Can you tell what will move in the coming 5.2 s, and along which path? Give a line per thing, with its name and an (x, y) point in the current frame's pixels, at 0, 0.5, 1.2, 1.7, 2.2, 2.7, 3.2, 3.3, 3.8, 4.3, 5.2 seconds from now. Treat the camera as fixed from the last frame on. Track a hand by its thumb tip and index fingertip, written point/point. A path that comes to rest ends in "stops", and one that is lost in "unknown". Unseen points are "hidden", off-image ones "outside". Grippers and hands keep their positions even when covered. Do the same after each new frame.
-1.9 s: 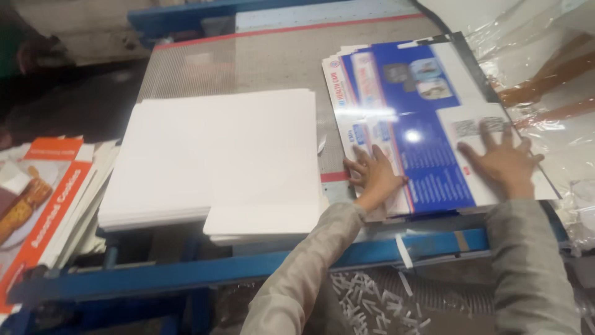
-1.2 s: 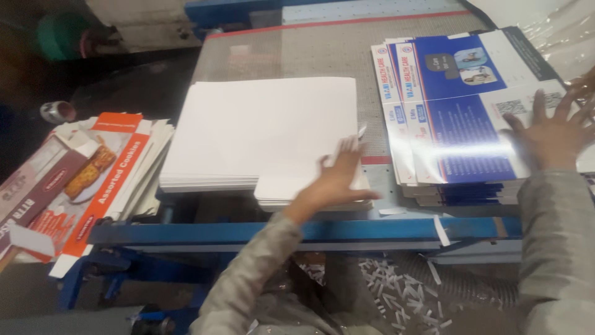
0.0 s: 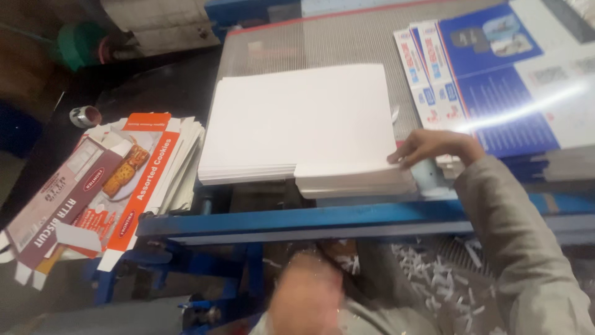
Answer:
left hand: (348, 263)/(334, 222) (319, 278)/(302, 243) (332, 250)/(316, 220) (374, 161)/(371, 151) (359, 164)/(367, 157) (356, 163)/(365, 157) (355, 160)/(362, 154) (355, 161)/(362, 155) (356, 156)/(360, 154) (360, 156)/(362, 154) (315, 152)/(295, 136)
right hand: (402, 171)/(393, 161) (398, 157)/(398, 160) (397, 149)/(394, 152) (380, 163)/(376, 158) (372, 161)/(371, 151) (372, 161)/(372, 151) (366, 155)/(367, 149) (364, 156)/(367, 150) (470, 191)/(474, 190) (377, 163)/(377, 153) (397, 156)/(395, 153)

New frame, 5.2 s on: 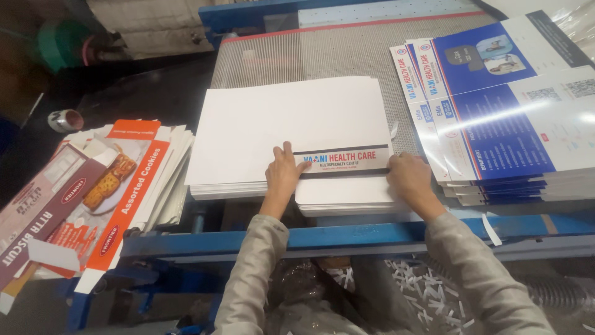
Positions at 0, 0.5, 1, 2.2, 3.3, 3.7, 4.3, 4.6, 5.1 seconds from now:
blue and white printed card folder: (290, 132) (288, 126) (294, 122) (290, 129) (292, 133) (299, 132) (403, 45) (506, 67) (508, 79)
left hand: (311, 164)/(290, 147) (320, 168)/(316, 148) (320, 170)/(318, 151) (350, 173)/(349, 155) (348, 196)/(341, 194) (348, 195)/(339, 196) (311, 187)/(290, 161) (318, 176)/(303, 162) (352, 201)/(331, 171)
right hand: (393, 170)/(392, 167) (365, 165)/(368, 151) (329, 156)/(330, 125) (368, 200)/(361, 164) (349, 199)/(354, 193) (344, 199)/(353, 197) (490, 106)/(488, 110) outside unknown

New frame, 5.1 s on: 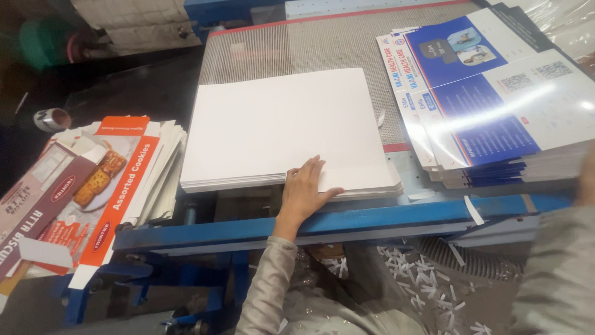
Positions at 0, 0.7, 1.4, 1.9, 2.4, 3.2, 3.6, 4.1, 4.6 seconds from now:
blue and white printed card folder: (486, 67) (488, 85) stops
left hand: (342, 189)/(321, 161) (342, 191)/(320, 166) (354, 188)/(333, 170) (306, 223)/(287, 175) (303, 212)/(284, 178) (356, 176)/(358, 166) (349, 173)/(353, 167) (346, 174)/(351, 170) (342, 174)/(348, 169)

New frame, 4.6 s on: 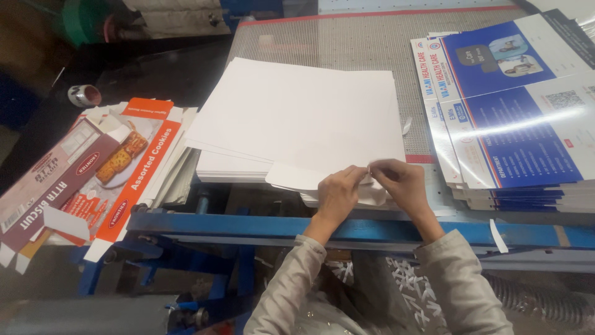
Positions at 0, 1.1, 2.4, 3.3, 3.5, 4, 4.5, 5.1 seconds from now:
left hand: (360, 176)/(367, 172) (360, 175)/(366, 170) (362, 168)/(358, 163) (334, 144)/(317, 124) (330, 145)/(322, 123) (356, 163)/(347, 127) (367, 164)/(365, 132) (306, 147)/(299, 129)
right hand: (374, 170)/(373, 163) (374, 173)/(375, 166) (374, 166)/(375, 163) (385, 153)/(389, 145) (330, 169)/(327, 138) (343, 139)/(344, 121) (339, 154)/(338, 122) (369, 183)/(368, 163)

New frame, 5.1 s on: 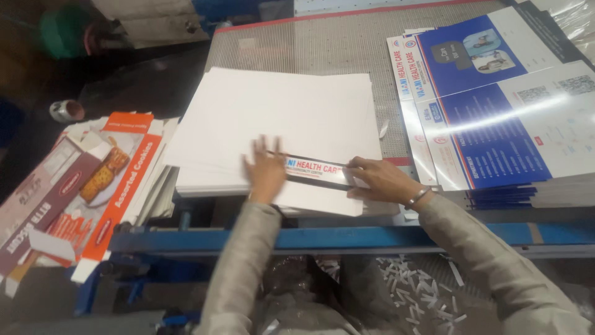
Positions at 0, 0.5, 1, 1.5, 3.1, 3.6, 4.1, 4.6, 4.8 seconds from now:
blue and white printed card folder: (274, 128) (271, 142) (272, 145) (265, 146) (496, 102) stops
blue and white printed card folder: hidden hidden hidden hidden (271, 144) (262, 125) stops
left hand: (288, 157)/(280, 139) (348, 227)/(335, 187) (328, 225)/(326, 213) (326, 211)/(317, 211) (328, 218)/(332, 202) (315, 167)/(312, 164) (318, 178)/(318, 174) (322, 185)/(322, 184) (322, 183)/(320, 184)
right hand: (349, 192)/(348, 171) (344, 221)/(340, 201) (335, 225)/(337, 216) (328, 212)/(329, 207) (492, 168)/(506, 146) (322, 166)/(321, 156) (323, 176)/(320, 172) (328, 180)/(326, 178) (327, 180)/(325, 176)

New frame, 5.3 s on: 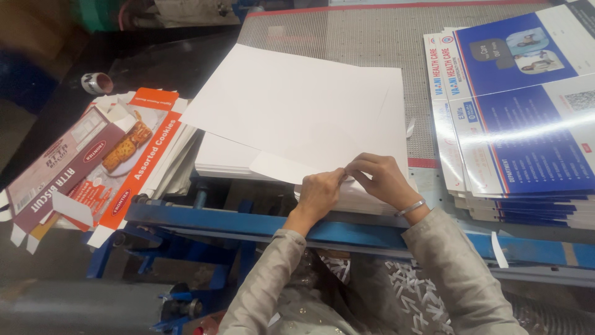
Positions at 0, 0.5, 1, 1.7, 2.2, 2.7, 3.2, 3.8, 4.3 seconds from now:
blue and white printed card folder: (294, 108) (294, 109) (292, 110) (285, 116) (279, 113) (282, 115) (283, 117) (285, 127) (286, 123)
left hand: (344, 176)/(344, 175) (342, 174)/(343, 172) (343, 175)/(343, 173) (342, 177)/(344, 175) (349, 177)/(348, 174) (351, 176)/(350, 173) (350, 180)/(344, 171) (319, 161)/(296, 141) (324, 164)/(323, 138)
right hand: (350, 171)/(349, 169) (348, 173)/(345, 168) (354, 166)/(357, 161) (347, 174)/(351, 171) (485, 249)/(485, 241) (365, 177)/(366, 171) (366, 176)/(367, 173) (388, 165)/(393, 167) (314, 165)/(311, 150)

